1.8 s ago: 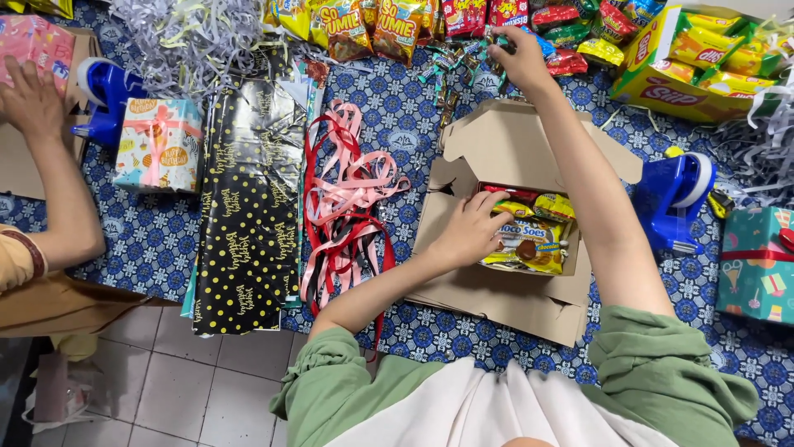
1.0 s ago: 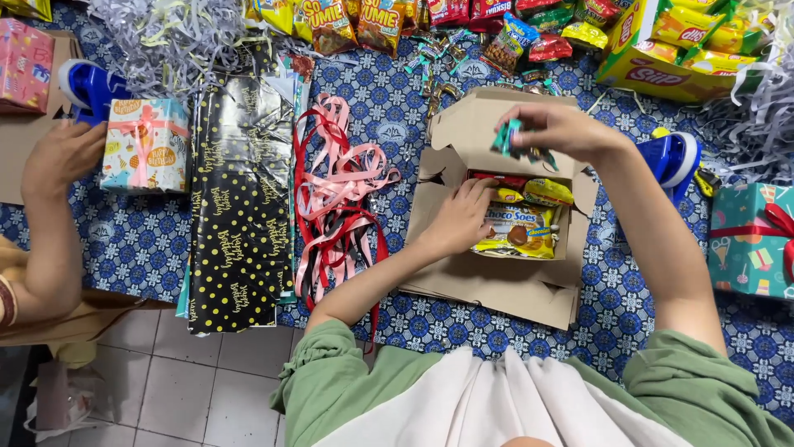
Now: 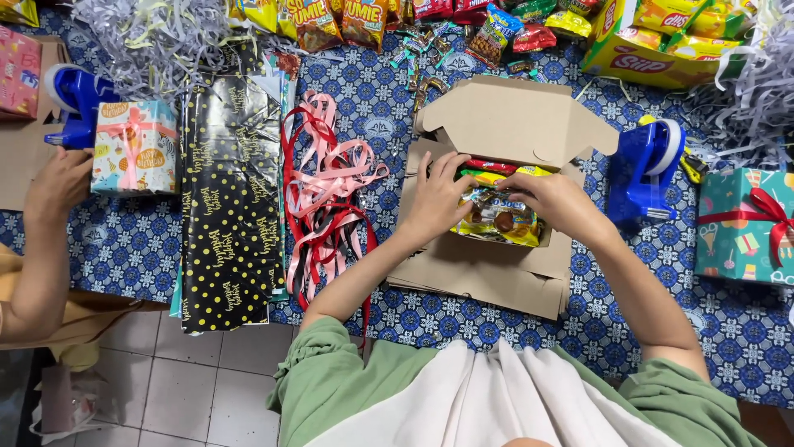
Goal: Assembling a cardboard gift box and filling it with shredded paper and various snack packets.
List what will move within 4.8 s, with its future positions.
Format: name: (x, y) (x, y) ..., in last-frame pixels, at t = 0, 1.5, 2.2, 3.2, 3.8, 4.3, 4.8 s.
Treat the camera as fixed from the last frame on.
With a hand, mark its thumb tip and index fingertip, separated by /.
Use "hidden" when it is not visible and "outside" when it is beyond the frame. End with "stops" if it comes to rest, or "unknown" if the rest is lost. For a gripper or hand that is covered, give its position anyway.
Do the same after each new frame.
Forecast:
left hand: (467, 203)/(471, 185) (466, 193)/(483, 190) (490, 239)/(503, 232) (479, 226)/(473, 216) (490, 241)/(476, 225) (494, 208)/(483, 197) (493, 201)/(495, 186)
right hand: (509, 196)/(501, 186) (486, 236)/(469, 221) (537, 245)/(549, 231) (554, 206)/(564, 201) (545, 218)/(553, 212) (517, 220)/(522, 212) (518, 196)/(520, 195)

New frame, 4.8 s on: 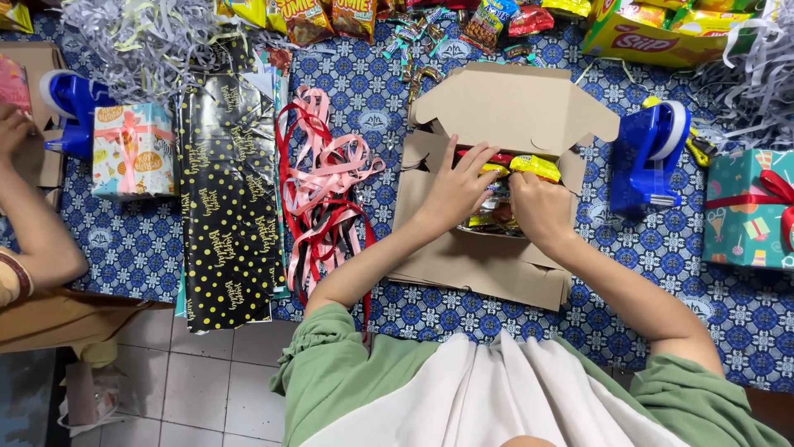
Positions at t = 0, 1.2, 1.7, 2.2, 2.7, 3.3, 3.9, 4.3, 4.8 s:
brown floral cardboard gift box: (504, 189) (504, 188) (498, 187) (503, 189) (511, 176) (522, 160) (520, 149) stops
left hand: (489, 192)/(490, 177) (467, 202)/(451, 164) (463, 206)/(450, 172) (460, 201)/(451, 166) (433, 169)/(420, 171) (474, 179)/(481, 128) (468, 167)/(467, 139) (464, 171)/(464, 156) (473, 192)/(481, 158)
right hand: (515, 186)/(517, 184) (519, 182)/(522, 163) (522, 171)/(521, 159) (544, 169)/(534, 154) (569, 186)/(591, 170) (556, 215)/(568, 192) (523, 207)/(552, 179) (539, 213)/(519, 184) (504, 202)/(529, 169)

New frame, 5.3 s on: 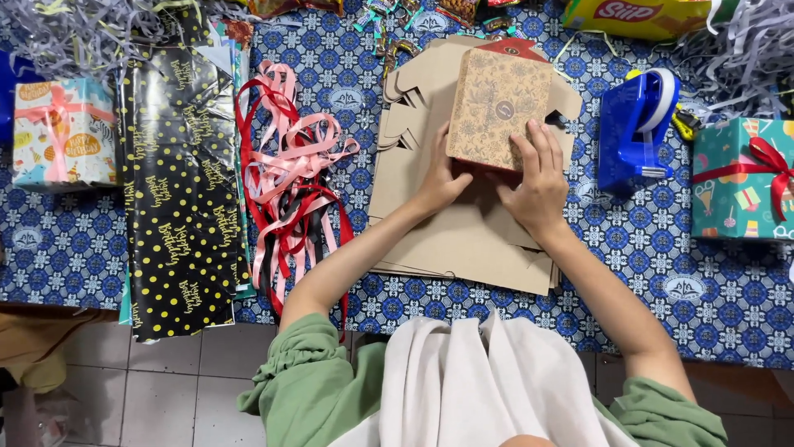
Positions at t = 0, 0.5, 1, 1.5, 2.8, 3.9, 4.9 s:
brown floral cardboard gift box: (501, 114) (508, 109) (509, 108) (510, 107) (504, 118) (503, 113) (480, 149)
left hand: (467, 177)/(464, 128) (479, 170)/(471, 136) (492, 178)/(492, 169) (482, 187)/(490, 174) (448, 146)/(451, 115) (448, 142)/(450, 105) (440, 137)/(416, 119)
right hand: (488, 172)/(515, 136) (505, 174)/(535, 130) (519, 173)/(544, 129) (510, 168)/(541, 129) (514, 176)/(520, 139) (515, 158)/(544, 120) (549, 164)/(551, 130)

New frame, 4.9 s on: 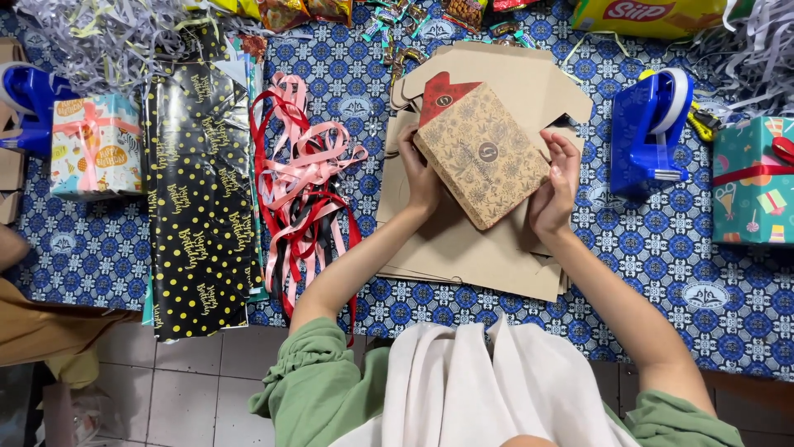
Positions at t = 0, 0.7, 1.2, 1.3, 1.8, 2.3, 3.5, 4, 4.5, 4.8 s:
brown floral cardboard gift box: (481, 154) (518, 127) (506, 123) (500, 104) (498, 95) (500, 91) (502, 94) (508, 135) (525, 111) (502, 113)
left hand: (442, 142)/(419, 126) (420, 134)/(427, 118) (470, 163)/(440, 137) (477, 163)/(445, 143) (466, 151)/(458, 114) (459, 148)/(474, 128) (475, 158)/(491, 141) (464, 153)/(450, 126) (460, 167)/(460, 121) (455, 156)/(438, 112)
right hand: (550, 168)/(553, 134) (578, 163)/(587, 135) (574, 162)/(584, 127) (560, 167)/(557, 126) (495, 175)/(509, 172) (524, 147)/(525, 161) (506, 149)/(514, 140) (590, 138)/(598, 92) (585, 133)/(594, 116) (543, 139)/(528, 134)

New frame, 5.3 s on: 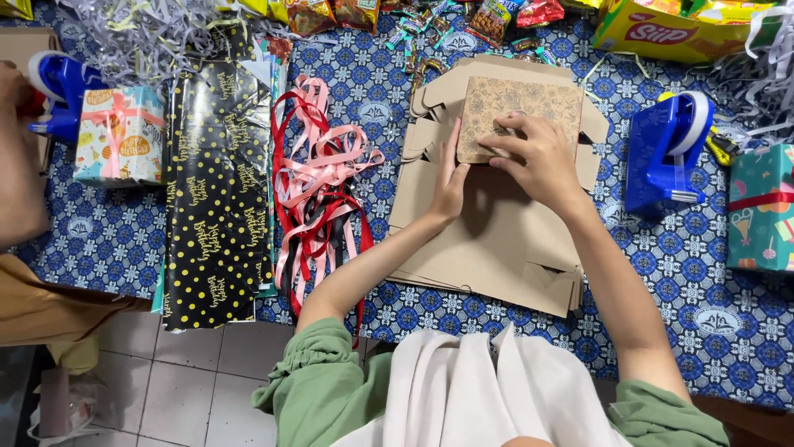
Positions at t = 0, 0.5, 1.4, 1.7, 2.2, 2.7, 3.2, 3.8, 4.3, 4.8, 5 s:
brown floral cardboard gift box: (520, 123) (520, 124) (516, 124) (513, 126) (514, 124) (513, 124) (512, 124) (510, 126) (524, 124) (518, 113) (536, 111)
left hand: (467, 162)/(458, 121) (465, 161)/(456, 123) (519, 185)/(524, 173) (525, 185)/(535, 177) (530, 185)/(544, 173) (533, 186)/(552, 171) (525, 185)/(546, 176) (526, 172)/(537, 158) (513, 163)/(500, 133) (508, 153)/(493, 126) (514, 161)/(511, 128)
right hand: (490, 160)/(484, 141) (488, 159)/(482, 149) (553, 177)/(560, 150) (552, 171)/(559, 155) (555, 167)/(562, 151) (559, 166)/(561, 152) (560, 166)/(555, 154) (534, 177)/(539, 163) (560, 163)/(559, 155) (539, 160)/(558, 133) (559, 153)/(583, 130)

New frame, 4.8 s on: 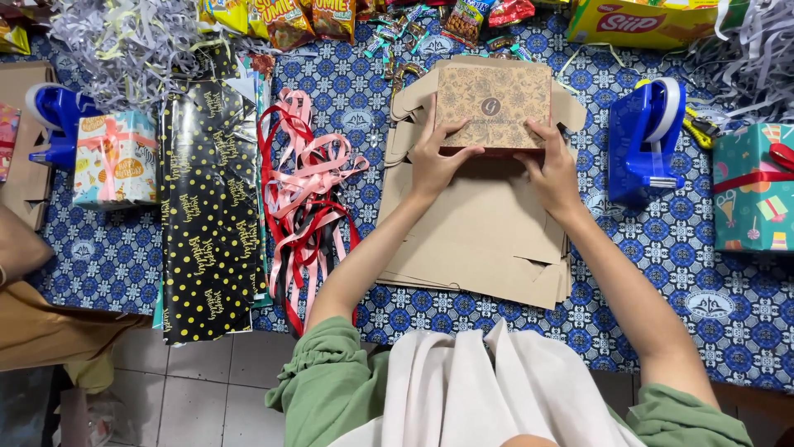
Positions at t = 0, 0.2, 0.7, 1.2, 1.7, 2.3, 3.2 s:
brown floral cardboard gift box: (493, 109) (509, 107) (563, 67) (578, 69) (572, 65) stops
left hand: (481, 150)/(464, 124) (488, 157)/(480, 125) (504, 133)/(529, 90) (547, 113)/(547, 77) (472, 156)/(471, 131) (457, 170)/(461, 141) (255, 217)/(229, 198)
right hand: (513, 155)/(529, 127) (530, 147)/(551, 122) (567, 144)/(642, 146) (563, 147)/(607, 126) (539, 151)/(551, 114) (514, 159)/(504, 146) (509, 159)/(498, 147)

